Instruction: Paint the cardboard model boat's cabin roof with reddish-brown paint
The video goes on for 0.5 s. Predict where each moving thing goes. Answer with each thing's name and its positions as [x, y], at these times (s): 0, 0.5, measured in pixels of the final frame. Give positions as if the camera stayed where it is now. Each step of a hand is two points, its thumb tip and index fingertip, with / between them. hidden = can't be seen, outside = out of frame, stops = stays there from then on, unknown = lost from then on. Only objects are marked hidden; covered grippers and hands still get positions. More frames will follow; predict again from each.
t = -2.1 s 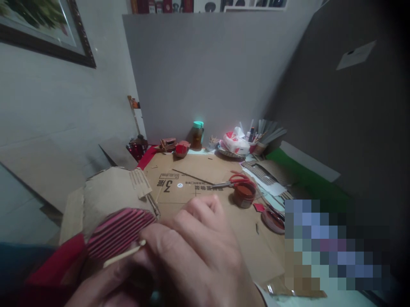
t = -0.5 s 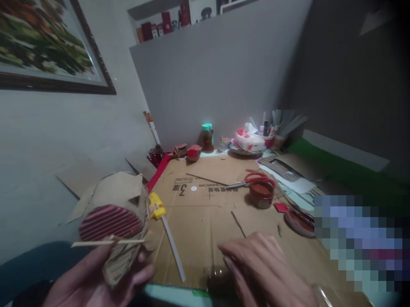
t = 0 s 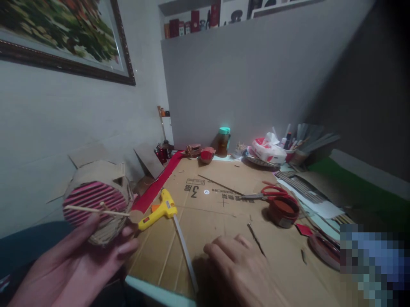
right hand: [215, 257]/[208, 268] [176, 250]/[174, 243]

